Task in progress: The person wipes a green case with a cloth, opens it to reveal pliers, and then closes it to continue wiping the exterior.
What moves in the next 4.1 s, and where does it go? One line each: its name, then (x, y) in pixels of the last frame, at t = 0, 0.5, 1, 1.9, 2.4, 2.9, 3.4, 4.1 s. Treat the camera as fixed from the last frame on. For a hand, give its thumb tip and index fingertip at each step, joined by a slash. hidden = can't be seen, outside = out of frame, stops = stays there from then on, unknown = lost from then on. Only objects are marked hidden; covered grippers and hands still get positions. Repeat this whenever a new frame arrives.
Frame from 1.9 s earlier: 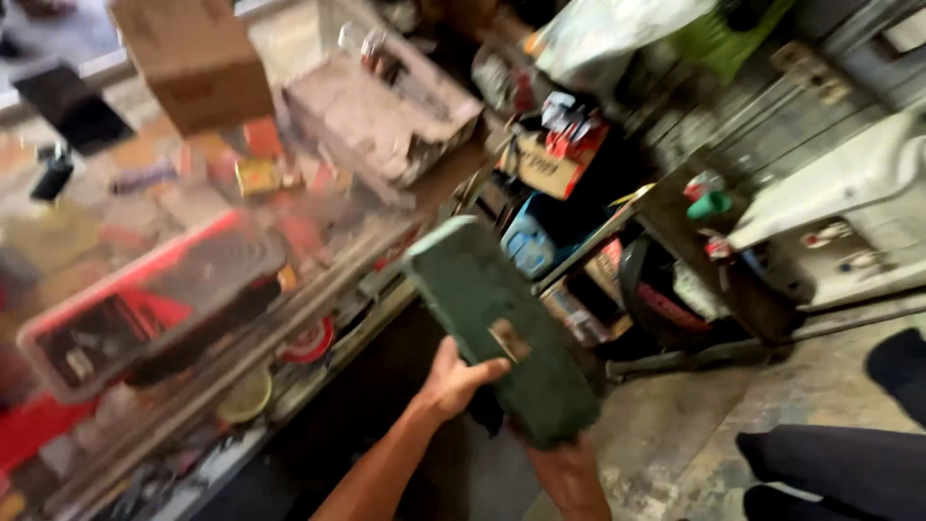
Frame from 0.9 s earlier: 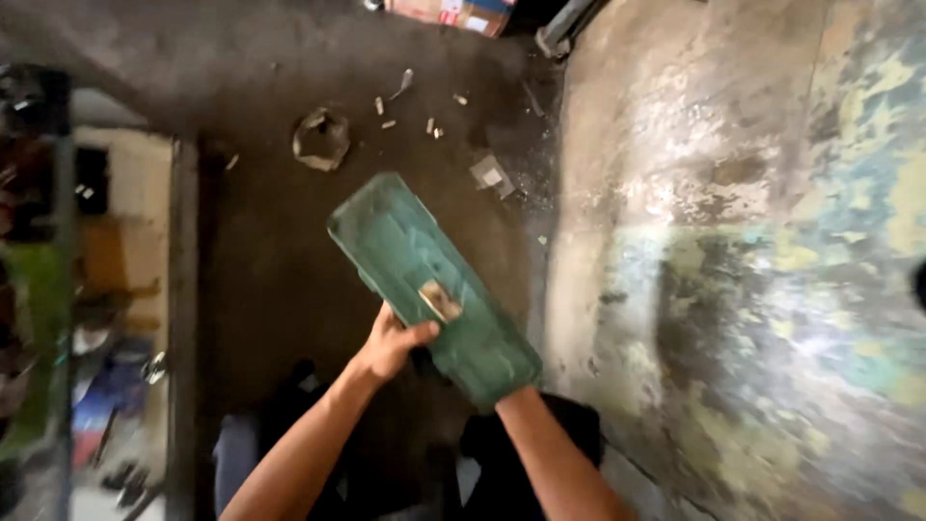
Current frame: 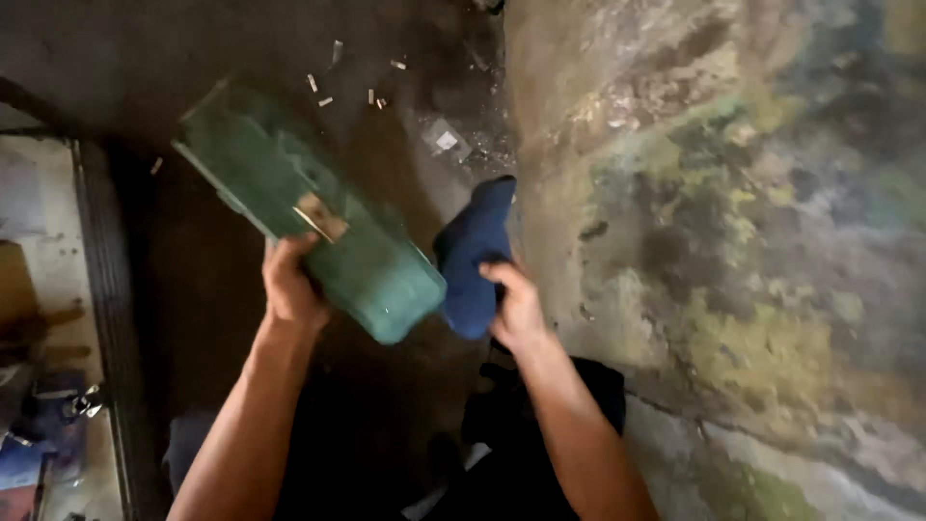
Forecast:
green plastic tool case: (311, 211) (329, 278) (374, 320) (396, 324) (363, 324) (413, 348) (450, 385) (414, 339)
dark blue cloth: (475, 255) (517, 271) (454, 341) (509, 377) (480, 380) (432, 377) (528, 322) (464, 471)
left hand: (310, 235)/(320, 201) (312, 291)/(311, 244) (349, 314)/(351, 281) (352, 348)/(394, 294) (315, 361)/(398, 314) (378, 369)/(422, 325) (431, 399)/(444, 334) (373, 371)/(411, 333)
right hand: (490, 270)/(472, 240) (523, 270)/(514, 257) (467, 369)/(437, 350) (540, 393)/(523, 346) (497, 375)/(488, 371) (430, 420)/(414, 357) (528, 359)/(536, 299) (479, 380)/(455, 339)

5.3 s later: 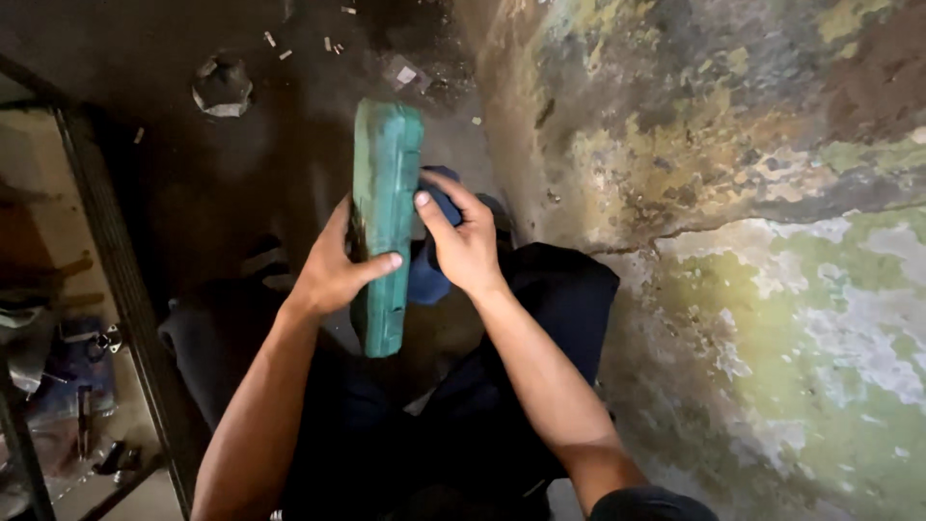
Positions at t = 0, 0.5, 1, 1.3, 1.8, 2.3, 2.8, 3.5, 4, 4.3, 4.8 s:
green plastic tool case: (385, 224) (391, 214) (389, 219) (377, 205) (262, 168) (261, 165) (253, 166) (259, 165) (282, 166) (331, 178) (397, 208)
dark blue cloth: (433, 239) (437, 240) (442, 229) (441, 206) (399, 238) (395, 240) (416, 264) (511, 167) (587, 296) (626, 325) (626, 325)
left hand: (397, 260)/(360, 189) (417, 257)/(348, 188) (414, 252)/(355, 186) (403, 240)/(348, 181) (313, 188)/(244, 160) (317, 188)/(236, 163) (294, 182)/(230, 161) (288, 176)/(241, 154) (305, 167)/(254, 143) (345, 181)/(310, 154) (409, 224)/(397, 197)
right hand: (419, 198)/(418, 178) (419, 197)/(436, 182) (421, 195)/(436, 187) (411, 203)/(423, 169) (364, 272)/(376, 237) (360, 268)/(380, 233) (382, 253)/(390, 228) (553, 194)/(566, 158) (649, 326)/(653, 299) (647, 325)/(664, 315) (422, 252)/(422, 221)

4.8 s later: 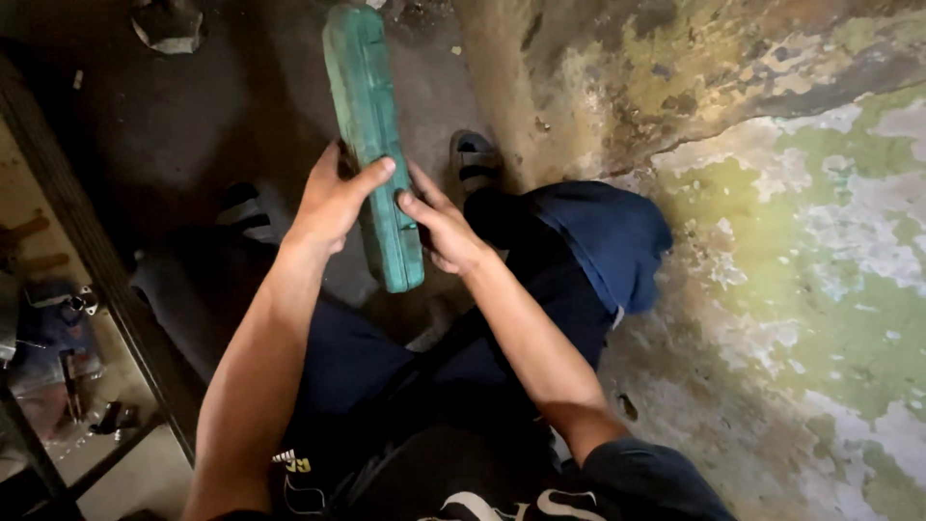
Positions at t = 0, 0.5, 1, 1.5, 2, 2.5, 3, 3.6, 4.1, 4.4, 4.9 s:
green plastic tool case: (372, 145) (387, 154) (389, 168) (393, 169) (378, 168) (381, 164) (360, 156) (357, 158) (335, 160) (353, 187) (354, 187)
left hand: (386, 160)/(371, 133) (392, 171)/(382, 150) (405, 186)/(377, 154) (382, 183)/(374, 156) (333, 162)/(364, 172) (300, 145)/(347, 144) (291, 171)/(326, 149) (301, 174)/(322, 171) (292, 169)/(292, 155) (320, 188)/(306, 184) (319, 201)/(309, 197)
right hand: (404, 192)/(401, 160) (421, 200)/(400, 168) (401, 219)/(400, 187) (412, 223)/(402, 196) (438, 214)/(416, 201) (462, 204)/(421, 192) (450, 186)/(413, 188) (426, 179)/(418, 168) (394, 187)/(397, 161) (399, 203)/(404, 188) (403, 207)/(413, 193)

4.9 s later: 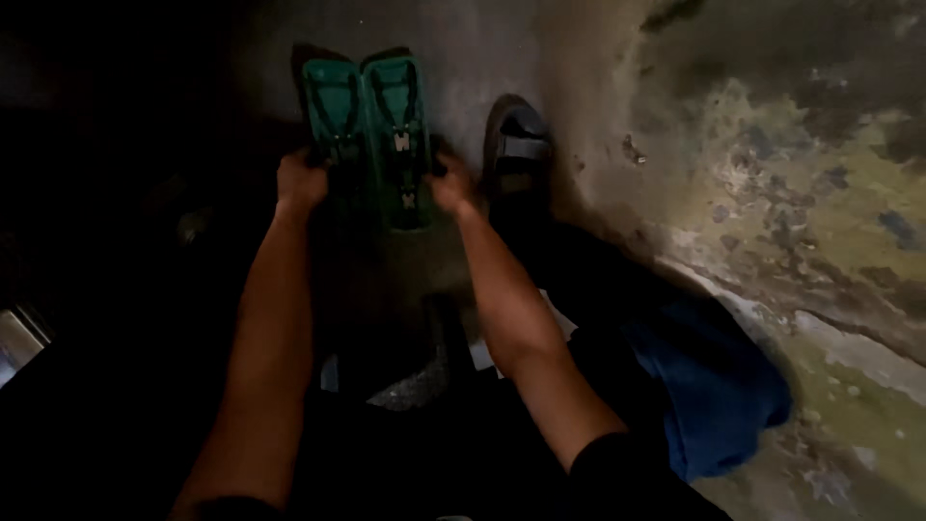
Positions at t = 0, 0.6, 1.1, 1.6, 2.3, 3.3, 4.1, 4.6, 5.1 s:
green plastic tool case: (368, 142) (361, 144) (370, 163) stops
black-handled pliers: (401, 129) (401, 129) (401, 129) (401, 129) (407, 132) (441, 58) hidden hidden hidden
left hand: (324, 163)/(310, 149) (310, 185)/(290, 163) (349, 203)/(337, 191) (436, 377)/(419, 343) (430, 385)/(430, 362) (430, 380)/(420, 376) (414, 377)/(427, 336) (417, 382)/(434, 333) (443, 366)/(452, 333)
right hand: (425, 176)/(438, 155) (426, 170)/(435, 138) (419, 176)/(422, 161) (426, 176)/(421, 169) (411, 133)/(410, 128) (461, 82)/(461, 70) (435, 172)/(445, 151) (421, 192)/(426, 182) (443, 198)/(442, 190)

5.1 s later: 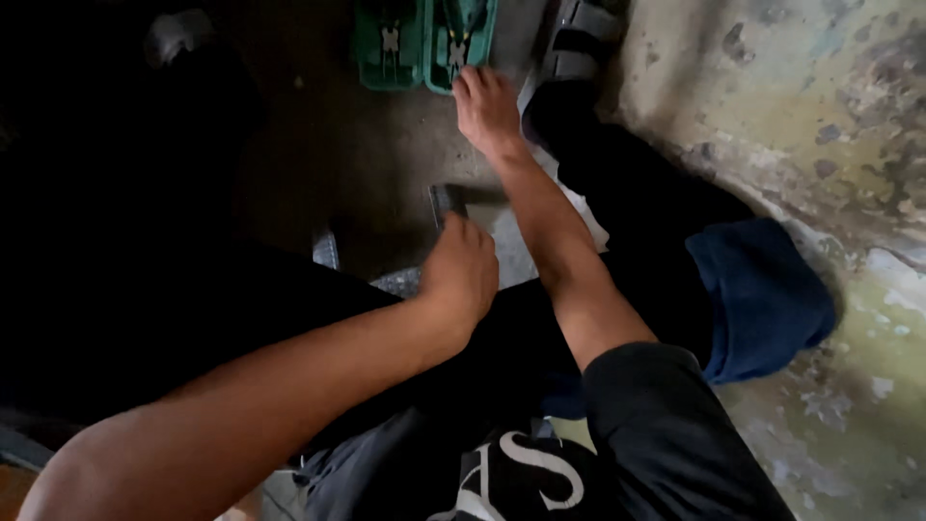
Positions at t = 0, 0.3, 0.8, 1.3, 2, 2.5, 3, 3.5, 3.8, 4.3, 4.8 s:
black-handled pliers: (459, 41) (459, 41) (441, 23) (432, 7) (446, 19) outside outside outside outside stops
black-handled pliers: (391, 29) (391, 29) (391, 29) (391, 29) (391, 29) (391, 29) (391, 29) (391, 29) (391, 29) (353, 15) (368, 17)
left hand: (459, 285)/(470, 251) (463, 284)/(469, 249) (440, 311)/(467, 254) (443, 318)/(465, 248) (442, 312)/(461, 246) (441, 300)/(460, 243) (439, 317)/(447, 258) (426, 310)/(437, 253) (462, 310)/(478, 245) (466, 301)/(481, 254) (469, 307)/(480, 262)
right hand: (459, 92)/(460, 81) (462, 97)/(464, 77) (431, 32)/(441, 21) (415, 48)/(439, 41) (442, 49)/(460, 20) outside unknown

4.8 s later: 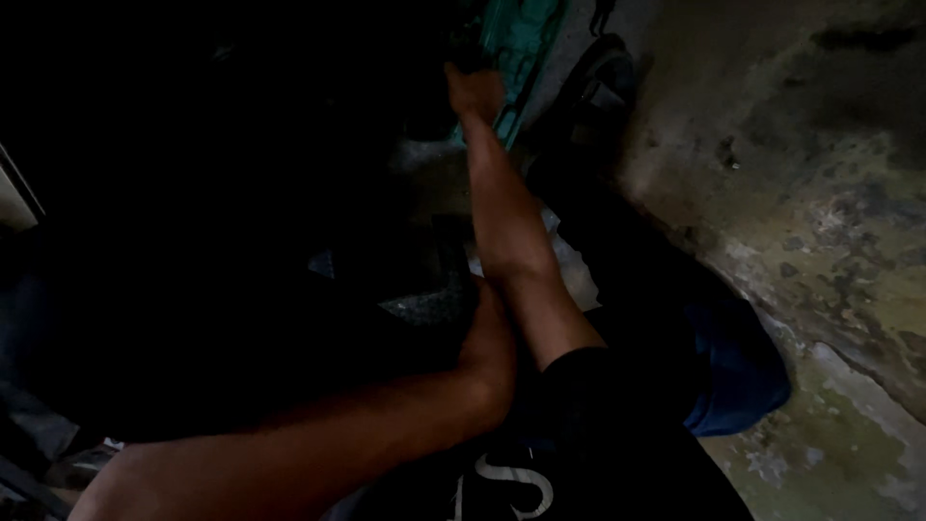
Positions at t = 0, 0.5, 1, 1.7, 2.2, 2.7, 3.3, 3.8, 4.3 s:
black-handled pliers: (426, 36) (426, 36) (426, 36) (443, 9) (440, 11) (459, 10) (462, 45) hidden hidden
black-handled pliers: (450, 80) (426, 83) (539, 24) hidden hidden hidden hidden hidden hidden
left hand: (480, 369)/(496, 324) (489, 370)/(501, 321) (459, 377)/(492, 315) (465, 378)/(500, 310) (498, 397)/(521, 323) (491, 387)/(501, 325) (470, 365)/(508, 315) (471, 353)/(507, 309) (466, 374)/(503, 317)
right hand: (445, 64)/(460, 94) (436, 62)/(458, 75) outside/(549, 1) outside/(461, 6) outside/(456, 25) outside/(473, 28) (462, 21)/(480, 46) unknown

